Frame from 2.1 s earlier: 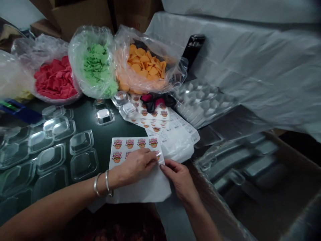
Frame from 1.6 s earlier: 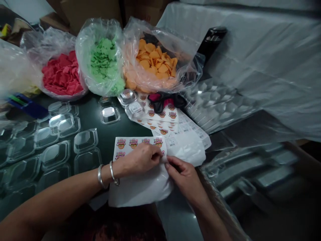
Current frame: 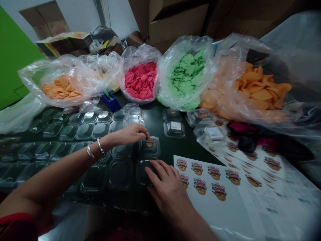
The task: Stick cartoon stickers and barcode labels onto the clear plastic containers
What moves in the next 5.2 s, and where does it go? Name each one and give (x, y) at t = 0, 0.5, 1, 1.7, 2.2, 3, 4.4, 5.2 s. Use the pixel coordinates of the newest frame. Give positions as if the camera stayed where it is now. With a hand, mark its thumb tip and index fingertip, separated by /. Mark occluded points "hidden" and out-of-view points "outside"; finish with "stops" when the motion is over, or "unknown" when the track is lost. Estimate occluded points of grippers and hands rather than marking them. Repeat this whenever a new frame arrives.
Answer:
cartoon sticker sheet: (221, 201) (221, 201) (221, 201) (211, 211) (206, 219) (213, 214) stops
barcode label sheet: (293, 211) (293, 211) (293, 211) (302, 231) outside outside outside outside
white barcode label: hidden hidden hidden hidden hidden (297, 231) (292, 221) (278, 187)
left hand: (144, 136)/(150, 141) (145, 139)/(148, 143) (147, 141)/(149, 143) (293, 226)/(284, 212) (273, 224)/(272, 215) (282, 224)/(277, 222) (286, 221)/(286, 225) (272, 178)/(272, 182)
right hand: (153, 182)/(145, 169) (153, 181)/(145, 170) (148, 185)/(145, 172) outside outside outside/(307, 230) outside/(299, 228) outside

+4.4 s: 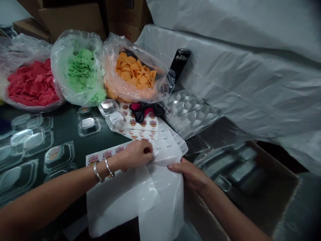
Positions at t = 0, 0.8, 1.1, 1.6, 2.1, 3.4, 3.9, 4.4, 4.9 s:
cartoon sticker sheet: (122, 189) (122, 189) (122, 189) (122, 189) (122, 189) (122, 189) (122, 189) (122, 189) (115, 182)
barcode label sheet: (163, 187) (168, 185) (157, 156) stops
clear plastic clamshell container: (60, 167) (60, 167) (60, 167) (60, 167) (60, 167) (59, 166) (94, 132) (76, 128) (82, 127)
cartoon burger sticker: (54, 155) (54, 155) (54, 155) (54, 155) hidden (52, 152) (95, 116) (73, 116) (79, 117)
white barcode label: (152, 155) (144, 140) (148, 165) (93, 171) (36, 161) (53, 181) (93, 142) (77, 131) (81, 131)
left hand: (150, 157)/(152, 159) (141, 136)/(141, 138) (142, 159)/(142, 163) (80, 161)/(84, 163) (14, 169)/(33, 165) (11, 171)/(31, 160) (85, 128)/(87, 120) (44, 140)/(46, 128) (93, 176)/(102, 170)
right hand: (169, 167)/(158, 156) (177, 161)/(175, 159) (156, 162)/(157, 174) (90, 177)/(98, 182) (75, 191)/(61, 174) (60, 194)/(42, 176) (96, 151)/(79, 130) (82, 138)/(71, 127) (90, 184)/(90, 169)

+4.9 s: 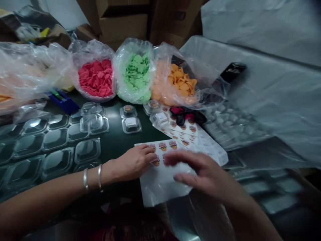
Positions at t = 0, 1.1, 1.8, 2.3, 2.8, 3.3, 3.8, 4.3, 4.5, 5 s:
cartoon sticker sheet: (163, 173) (155, 173) (155, 174) (172, 195) (160, 176) (146, 166) (142, 169) stops
cartoon burger sticker: hidden (138, 183) (135, 182) (136, 186) (136, 178) (127, 187) (107, 200) (73, 175) (74, 170) (77, 144)
cartoon burger sticker: (167, 159) (158, 165) (156, 167) (162, 175) (158, 164) (138, 162) (125, 167) stops
left hand: (153, 162)/(158, 159) (141, 173)/(148, 170) (133, 194)/(139, 192) (137, 196)/(138, 198) (130, 179)/(135, 180) (124, 185)/(130, 182) (98, 191)/(100, 196) (59, 179)/(68, 178) (58, 179)/(69, 175) (65, 149)/(74, 146)
right hand: (167, 166)/(161, 155) (147, 204)/(144, 198) (137, 197)/(136, 194) (138, 202)/(135, 204) (142, 194)/(145, 213) (137, 189)/(129, 209) (109, 204)/(111, 217) (90, 188)/(85, 161) (89, 190)/(83, 163) (94, 153)/(88, 135)

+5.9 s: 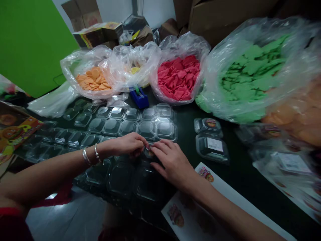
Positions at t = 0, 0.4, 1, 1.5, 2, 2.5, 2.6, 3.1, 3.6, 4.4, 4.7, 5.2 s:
white barcode label: hidden hidden hidden hidden hidden hidden hidden outside hidden (154, 165) (148, 183) (148, 184)
right hand: (155, 162)/(152, 149) (153, 162)/(153, 159) unknown

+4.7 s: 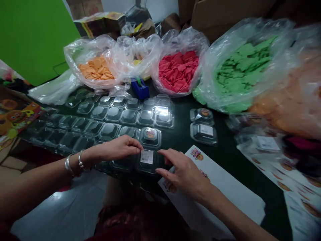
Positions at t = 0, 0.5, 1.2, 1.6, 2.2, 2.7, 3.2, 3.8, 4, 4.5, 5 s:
cartoon sticker sheet: (213, 193) (213, 193) (213, 193) (213, 193) (211, 195) (187, 201) (173, 211) (168, 207) (167, 211) (176, 209) (178, 204)
clear plastic clamshell container: (149, 149) (149, 149) (146, 148) (209, 130) (207, 127) stops
cartoon burger sticker: (150, 135) (150, 135) (148, 135) (215, 111) (214, 115) stops
cartoon burger sticker: (199, 189) (199, 189) (199, 189) (199, 189) (206, 179) (194, 193) (185, 203) (193, 208) (197, 202) (199, 185) (196, 175)
white barcode label: (147, 157) (147, 159) (139, 159) (209, 138) (212, 135) stops
left hand: (139, 153)/(143, 157) (139, 152)/(145, 158) (144, 152)/(149, 150) (165, 150)/(174, 148) (200, 193)/(205, 186) (174, 188)/(178, 202) (168, 192)/(182, 205) (196, 210)/(201, 210) (198, 205)/(198, 205) (202, 189)/(200, 186) (193, 174)/(192, 177)
right hand: (160, 168)/(158, 155) (159, 169)/(156, 157) (140, 170)/(141, 158) (201, 150)/(197, 128) outside/(243, 228) outside/(258, 236) outside/(203, 240) (203, 221)/(195, 211) (201, 217)/(190, 202) (207, 201)/(190, 190) (207, 188)/(189, 180)

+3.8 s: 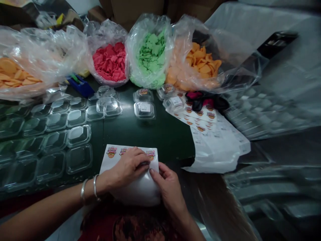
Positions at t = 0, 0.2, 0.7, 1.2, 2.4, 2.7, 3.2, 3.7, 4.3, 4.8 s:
cartoon sticker sheet: (132, 177) (132, 179) (134, 172) (136, 167) (133, 153) stops
cartoon burger sticker: (146, 165) (147, 160) (143, 146) (141, 140) (74, 140) (68, 155) (59, 141) (69, 130) (73, 132) hidden
left hand: (147, 165)/(150, 163) (147, 161)/(148, 161) (144, 148)/(145, 147) (139, 141)/(140, 144) (75, 136)/(79, 134) (68, 153)/(73, 149) (63, 139)/(67, 143) (71, 129)/(74, 132) (74, 130)/(77, 133) (76, 130)/(76, 129)
right hand: (150, 169)/(148, 167) (149, 167)/(143, 163) (144, 153)/(137, 154) (142, 145)/(135, 147) (81, 142)/(90, 152) (76, 156)/(85, 164) (79, 149)/(82, 153) (78, 169)/(67, 159) (80, 162)/(69, 158) (75, 165)/(71, 161)

